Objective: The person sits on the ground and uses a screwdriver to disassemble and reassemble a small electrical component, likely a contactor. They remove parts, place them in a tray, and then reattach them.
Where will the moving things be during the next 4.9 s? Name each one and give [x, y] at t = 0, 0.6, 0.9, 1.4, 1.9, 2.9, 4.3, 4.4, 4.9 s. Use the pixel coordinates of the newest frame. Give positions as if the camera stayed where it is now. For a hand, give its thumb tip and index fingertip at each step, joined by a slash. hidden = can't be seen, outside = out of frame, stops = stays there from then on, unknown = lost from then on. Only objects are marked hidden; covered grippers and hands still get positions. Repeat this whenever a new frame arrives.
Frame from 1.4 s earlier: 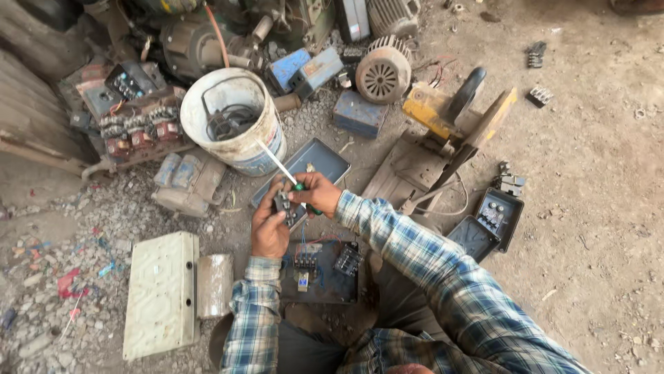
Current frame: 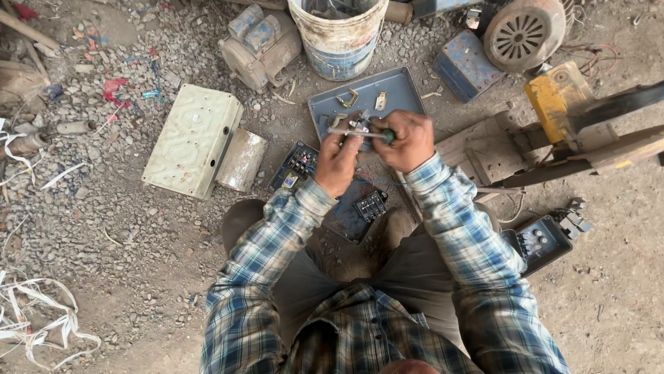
green-handled screwdriver: [368, 134] [411, 70] [397, 75] [354, 105] [339, 140] [326, 151] [349, 104] [347, 112] [368, 134]
small dark gray contactor block: [358, 129] [299, 107] [320, 120] [338, 123] [344, 125] [332, 132] [339, 120] [339, 122] [342, 132]
left hand: [357, 133]/[362, 111] [280, 101]/[294, 89] [305, 110]/[318, 97] [323, 117]/[339, 103] [329, 118]/[346, 104] [313, 122]/[331, 114] [325, 114]/[338, 97] [329, 113]/[342, 100] [327, 118]/[338, 115]
right hand: [378, 129]/[383, 127] [384, 100]/[384, 102] [378, 94]/[377, 91] [348, 127]/[348, 123] [352, 130]/[360, 127] [346, 141]/[350, 136] [343, 134]/[344, 133] [345, 138]/[348, 135] [354, 144]/[357, 142]

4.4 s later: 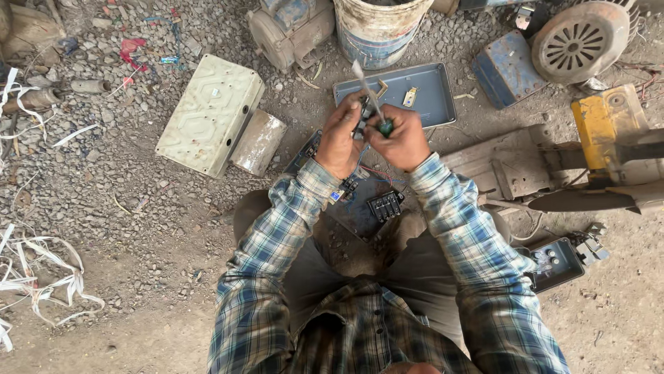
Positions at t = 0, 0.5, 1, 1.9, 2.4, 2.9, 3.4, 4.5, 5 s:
green-handled screwdriver: [375, 104] [393, 130] [354, 170] [392, 126] [388, 155] [371, 155] [391, 104] [352, 152] [412, 107]
small dark gray contactor block: [364, 113] [366, 124] [362, 131] [356, 125] [360, 126] [313, 113] [341, 115] [363, 130] [301, 106]
left hand: [356, 102]/[371, 90] [351, 107]/[363, 105] [352, 112]/[364, 115] [343, 106]/[354, 110] [347, 111]/[355, 109] [296, 99]/[311, 89] [321, 96]/[335, 82] [360, 113]/[363, 106] [279, 87]/[286, 81]
right hand: [368, 131]/[372, 128] [377, 138]/[380, 137] [374, 150]/[376, 146] [364, 150]/[364, 147] [373, 151]/[376, 150] [385, 152]/[386, 146] [401, 117]/[402, 109] [368, 144]/[368, 138] [407, 124]/[412, 124]

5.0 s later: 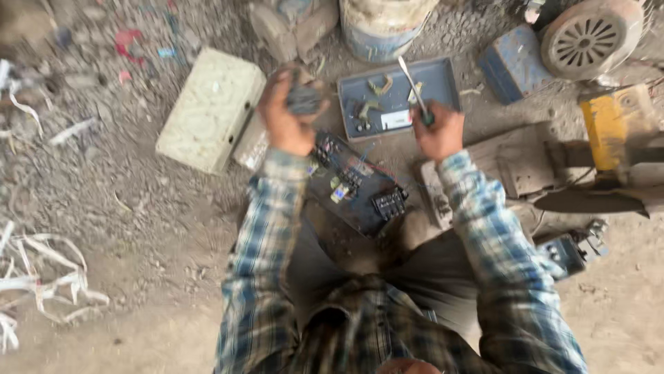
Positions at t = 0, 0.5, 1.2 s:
green-handled screwdriver: [418, 96] [430, 99] [491, 120]
small dark gray contactor block: [303, 98] [342, 116] [422, 122]
left hand: [279, 78]/[286, 71] [334, 97]/[339, 87] [382, 114]/[396, 102]
right hand: [413, 113]/[418, 113] [417, 106]/[419, 100] [464, 133]/[467, 136]

